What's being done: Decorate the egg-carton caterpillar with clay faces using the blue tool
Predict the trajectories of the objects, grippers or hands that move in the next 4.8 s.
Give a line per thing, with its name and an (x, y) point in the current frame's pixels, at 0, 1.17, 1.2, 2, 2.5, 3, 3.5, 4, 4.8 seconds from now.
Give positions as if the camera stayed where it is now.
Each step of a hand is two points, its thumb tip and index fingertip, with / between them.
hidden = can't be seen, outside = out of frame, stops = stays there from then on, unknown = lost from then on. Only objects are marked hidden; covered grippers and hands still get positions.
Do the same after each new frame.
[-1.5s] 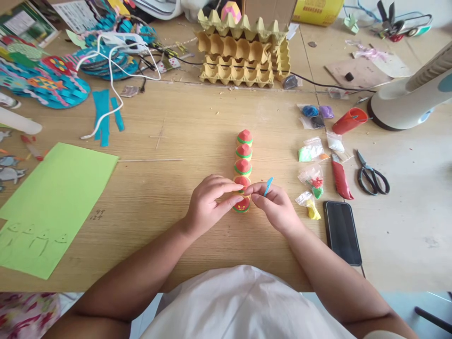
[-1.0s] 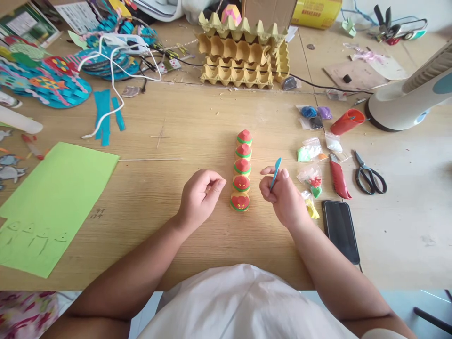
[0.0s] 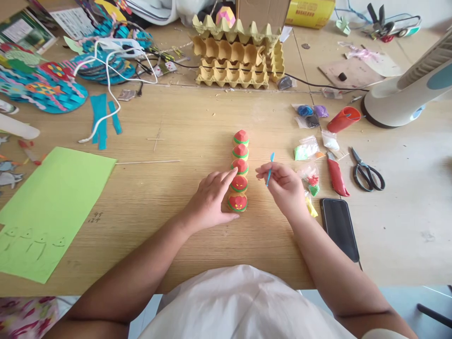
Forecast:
blue plastic sculpting tool: (270, 171) (255, 180) (255, 180) (258, 178) (256, 176) (256, 176) (262, 173) (275, 166) (269, 173)
left hand: (237, 210)/(239, 166) (238, 206)/(242, 168) (238, 206)/(242, 168) (237, 207)/(241, 168) (237, 207)/(242, 167) (237, 208)/(242, 168) (240, 208)/(243, 167) (243, 214)/(235, 161) (227, 181)/(231, 165)
right hand: (266, 172)/(264, 168) (245, 182)/(243, 175) (245, 182)/(243, 175) (249, 183)/(246, 185) (249, 182)/(246, 185) (250, 183)/(247, 186) (254, 180)/(253, 182) (276, 167)/(275, 179) (265, 176)/(269, 188)

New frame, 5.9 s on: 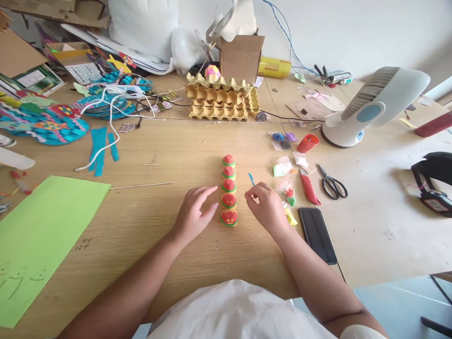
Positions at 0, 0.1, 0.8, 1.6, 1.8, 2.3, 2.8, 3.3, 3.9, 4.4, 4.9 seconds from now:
blue plastic sculpting tool: (254, 185) (270, 179) (289, 182) (248, 204) (248, 204) (258, 197) (301, 197) (255, 202) (233, 208) (263, 198) (240, 211)
small bag of red clay: (287, 190) (286, 190) (279, 190) (237, 213) (237, 214) (250, 203) (292, 176) stops
small bag of yellow clay: (290, 216) (290, 216) (290, 216) (290, 216) (290, 216) (290, 216) (285, 213) (257, 220) (233, 231) (222, 210) (231, 216)
left hand: (216, 199)/(219, 184) (216, 198)/(218, 184) (212, 198)/(215, 198) (223, 212)/(227, 212) (223, 212)/(227, 213) (222, 211)/(227, 208) (219, 207)/(224, 204) (227, 218)/(232, 212) (224, 215)/(229, 205) (218, 213)/(217, 220) (233, 230)/(235, 230)
right hand: (252, 192)/(248, 196) (264, 182)/(267, 194) (279, 193)/(281, 198) (244, 214)/(244, 214) (243, 214)/(242, 213) (254, 205)/(251, 205) (285, 204)/(294, 202) (261, 217)/(255, 214) (229, 239)/(229, 209) (252, 218)/(252, 201) (232, 239)/(239, 235)

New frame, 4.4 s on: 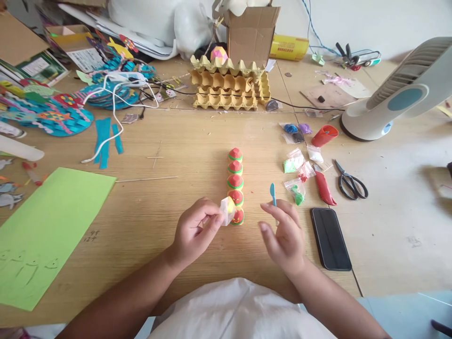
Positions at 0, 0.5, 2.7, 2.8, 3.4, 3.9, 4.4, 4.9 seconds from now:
blue plastic sculpting tool: (274, 200) (247, 212) hidden (188, 240) (236, 206) (240, 208) (241, 207) (239, 213)
small bag of yellow clay: (227, 209) (238, 217) (231, 213) (229, 212) (232, 212) (233, 216) stops
left hand: (223, 213)/(223, 221) (239, 232)/(242, 232) (220, 209)/(222, 214) (223, 210)/(222, 217) (240, 223)/(240, 226) (236, 223)/(239, 227) (236, 224)/(239, 224) (228, 224)/(231, 229)
right hand: (260, 220)/(261, 203) (238, 241)/(246, 238) unknown

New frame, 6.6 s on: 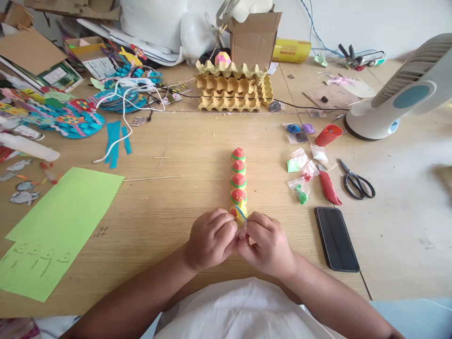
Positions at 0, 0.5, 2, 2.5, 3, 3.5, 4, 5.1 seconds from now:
blue plastic sculpting tool: (243, 215) (241, 222) (239, 211) (239, 212) (239, 216) (239, 217) (251, 206) (249, 201)
small bag of yellow clay: (242, 217) (242, 219) (239, 217) (238, 217) (237, 223) (238, 226) (238, 210) (238, 216)
left hand: (238, 228)/(236, 232) (236, 231)/(237, 233) (243, 225)/(235, 236) (235, 225)/(229, 238) (237, 229)/(229, 242) (236, 227)/(229, 240) (231, 215)/(232, 223) (232, 214)/(240, 208)
right hand: (247, 228)/(250, 242) (242, 235)/(247, 248) (244, 227)/(254, 237) (242, 228)/(256, 239) (241, 232)/(255, 245) (243, 234)/(252, 246) (248, 221)/(252, 226) (246, 219)/(239, 203)

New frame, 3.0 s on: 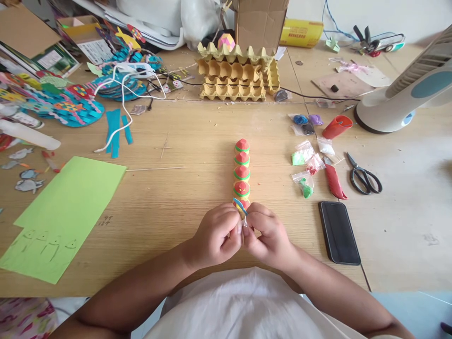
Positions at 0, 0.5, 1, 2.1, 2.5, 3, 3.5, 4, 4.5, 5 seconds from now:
blue plastic sculpting tool: (242, 208) (242, 209) (255, 198) (253, 193) (249, 195) (249, 191) (249, 191) (248, 193) (255, 191) (255, 197)
small bag of yellow clay: (241, 215) (241, 218) (241, 202) (242, 208) (240, 208) (248, 210) (245, 206) (242, 210) (243, 208) (241, 212)
left hand: (240, 221)/(232, 233) (239, 218)/(232, 231) (234, 207)/(236, 214) (236, 206)/(244, 200) (237, 206)/(241, 200) (240, 208)/(244, 204) (236, 204)/(242, 199) (237, 205)/(238, 208) (238, 206)/(245, 197) (239, 208)/(243, 202)
right hand: (245, 224)/(259, 237) (246, 226)/(256, 238) (252, 213)/(255, 218) (249, 211)/(242, 195) (249, 212)/(241, 196) (246, 209)/(245, 205) (250, 204)/(247, 200) (248, 207)/(248, 207) (250, 207)/(252, 205) (247, 216)/(244, 208)

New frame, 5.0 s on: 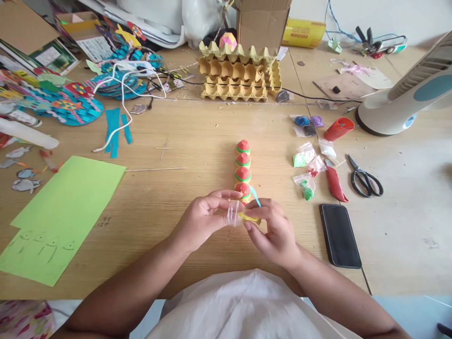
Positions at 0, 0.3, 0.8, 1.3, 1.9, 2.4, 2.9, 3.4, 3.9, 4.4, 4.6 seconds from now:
blue plastic sculpting tool: (257, 200) (242, 198) (242, 197) (256, 192) (256, 194) (292, 178) (294, 185) (256, 199) (254, 210) (260, 200) (260, 200)
small bag of yellow clay: (243, 216) (247, 217) (246, 213) (253, 207) (253, 213) (298, 195) (287, 207) stops
small piece of yellow clay: hidden hidden hidden (226, 200) (231, 205) (231, 188) (239, 197) (245, 215) (245, 223) (254, 222) (254, 220)
left hand: (241, 211)/(244, 205) (243, 213)/(245, 213) (238, 209)/(243, 209) (223, 196)/(227, 196) (240, 214)/(234, 202) (235, 203)/(231, 184) (232, 196)/(240, 192) (224, 192)/(248, 206) (227, 206)/(250, 215) (230, 206)/(240, 202) (231, 206)/(240, 202)
right hand: (248, 219)/(246, 211) (242, 215)/(242, 209) (244, 213)/(241, 204) (255, 201)/(253, 207) (246, 210)/(247, 209) (285, 190)/(285, 193) (284, 201)/(281, 186) (248, 217)/(243, 205) (251, 221)/(242, 217) (250, 219)/(259, 221) (251, 216)/(261, 219)

